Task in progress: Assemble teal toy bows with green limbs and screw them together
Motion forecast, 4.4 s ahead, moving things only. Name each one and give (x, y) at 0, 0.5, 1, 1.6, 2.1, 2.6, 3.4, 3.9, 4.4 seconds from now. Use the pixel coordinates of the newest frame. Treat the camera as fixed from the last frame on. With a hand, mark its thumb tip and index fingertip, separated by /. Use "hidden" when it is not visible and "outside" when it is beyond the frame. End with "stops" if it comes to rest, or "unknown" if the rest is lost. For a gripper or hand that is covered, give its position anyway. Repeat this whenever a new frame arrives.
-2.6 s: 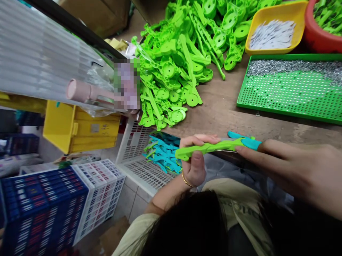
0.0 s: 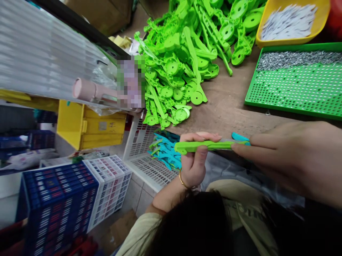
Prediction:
teal toy bow with green limbs: (224, 146) (233, 145) (235, 147) (230, 143) (231, 142) (229, 142) (228, 142) (217, 139) (219, 140)
left hand: (202, 148)/(205, 143) (210, 145)/(208, 140) (209, 140)/(206, 137) (205, 139)/(204, 136) (204, 136)/(201, 134) (206, 137)/(201, 134) (205, 135)/(201, 132) (207, 136)/(202, 133) (205, 136)/(199, 134)

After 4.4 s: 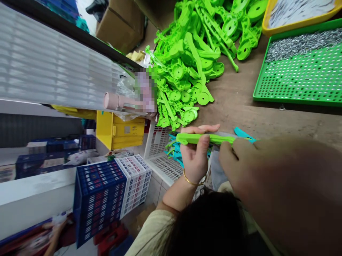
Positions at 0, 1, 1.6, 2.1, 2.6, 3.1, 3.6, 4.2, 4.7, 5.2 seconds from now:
teal toy bow with green limbs: (222, 139) (273, 157) (287, 173) (330, 204) outside (318, 149) (324, 138) (328, 134) outside outside
thin metal screwdriver tool: hidden (216, 148) (277, 138) (322, 130) stops
left hand: (206, 135)/(202, 133) (208, 131)/(204, 130) (215, 120)/(208, 120) (206, 117)/(200, 114) (233, 161)/(232, 145) (235, 156)/(235, 143) (238, 153)/(237, 136) (237, 154)/(236, 130) (239, 144)/(239, 133) (246, 146)/(244, 136)
right hand: (219, 165)/(216, 160) (227, 173)/(218, 158) unknown

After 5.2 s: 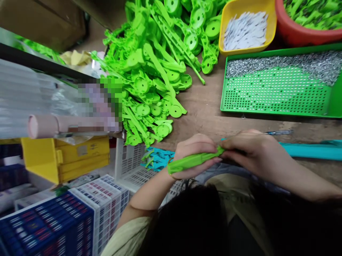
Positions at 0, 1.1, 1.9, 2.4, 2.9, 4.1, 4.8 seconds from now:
teal toy bow with green limbs: (291, 149) outside (324, 178) (230, 179) (191, 151) (181, 140) (188, 148)
left hand: (221, 162)/(218, 154) (227, 150)/(214, 134) (304, 184)/(329, 172) (217, 187)/(203, 149) (191, 162)/(183, 139) (180, 149)/(173, 131) (192, 154)/(181, 139)

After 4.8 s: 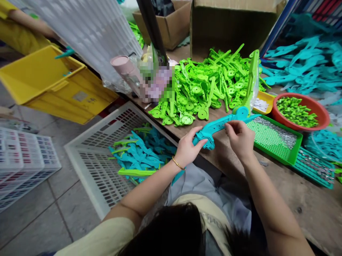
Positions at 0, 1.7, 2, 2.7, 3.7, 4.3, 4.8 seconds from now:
teal toy bow with green limbs: (206, 135) (168, 130) (153, 127) (135, 127) (181, 148) (149, 142) (180, 131)
right hand: (226, 124)/(225, 125) (187, 183)/(194, 165) (184, 188)/(194, 187) (180, 189)/(188, 184) (205, 161)/(206, 147) (218, 153)/(215, 155) (245, 154)/(245, 170)

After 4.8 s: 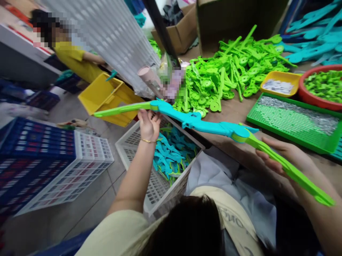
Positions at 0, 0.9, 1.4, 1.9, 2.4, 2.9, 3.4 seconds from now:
teal toy bow with green limbs: (192, 121) (260, 154) (258, 147) (231, 133) (234, 160) (341, 188) (323, 173)
right hand: (260, 138)/(261, 155) (199, 142)/(202, 127) (205, 142)/(208, 134) (218, 142)/(229, 125) (228, 177)/(220, 138) (244, 166)/(241, 144) (235, 157)/(234, 135)

